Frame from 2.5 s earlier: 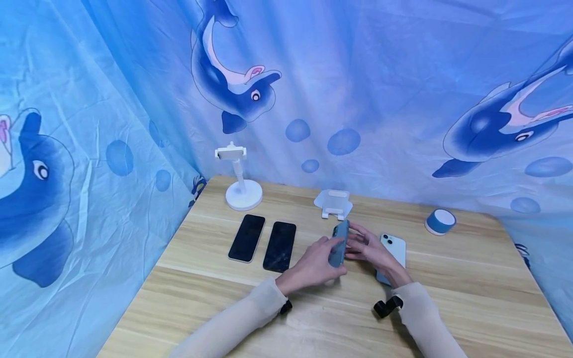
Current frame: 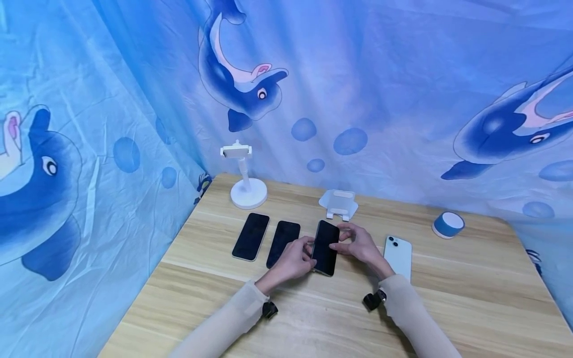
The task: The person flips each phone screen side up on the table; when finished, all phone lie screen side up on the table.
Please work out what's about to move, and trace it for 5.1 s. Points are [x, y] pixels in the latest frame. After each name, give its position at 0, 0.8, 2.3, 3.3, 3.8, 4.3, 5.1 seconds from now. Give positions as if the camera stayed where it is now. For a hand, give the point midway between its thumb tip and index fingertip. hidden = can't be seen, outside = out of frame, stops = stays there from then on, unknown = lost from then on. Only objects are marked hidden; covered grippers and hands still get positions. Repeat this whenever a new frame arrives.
left hand: [311, 253] [309, 258] [309, 257] [347, 263] [370, 279] [387, 285] [402, 279]
right hand: [330, 237] [329, 238] [328, 243] [363, 255] [383, 255] [397, 254] [409, 247]

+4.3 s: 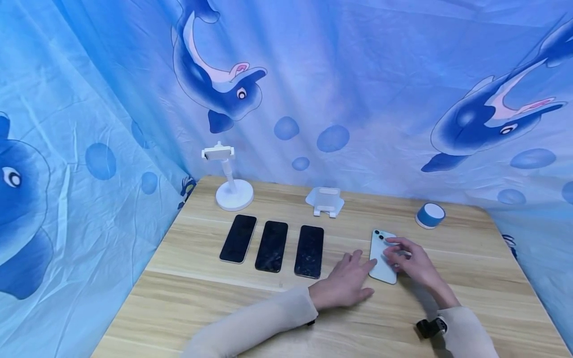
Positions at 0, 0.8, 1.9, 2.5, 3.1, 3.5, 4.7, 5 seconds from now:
left hand: [374, 279] [388, 272] [393, 274] [392, 275] [392, 276] [393, 275] [394, 269] [394, 266]
right hand: [382, 247] [394, 240] stops

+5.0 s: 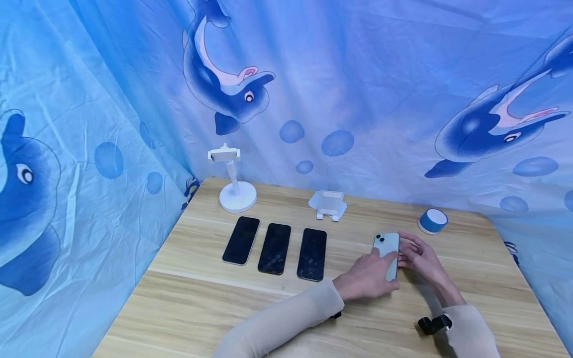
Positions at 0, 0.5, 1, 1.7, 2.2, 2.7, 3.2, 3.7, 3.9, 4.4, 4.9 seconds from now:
pale blue smartphone: [385, 257] [382, 253] [377, 251] [369, 252] [365, 252] [360, 253] [356, 257] stops
left hand: [397, 270] [391, 263] [385, 260] [370, 256] [360, 255] [350, 256] [344, 259] [339, 262] stops
right hand: [399, 241] [388, 243] [381, 246] [371, 245] [367, 247] [365, 246] [361, 249] stops

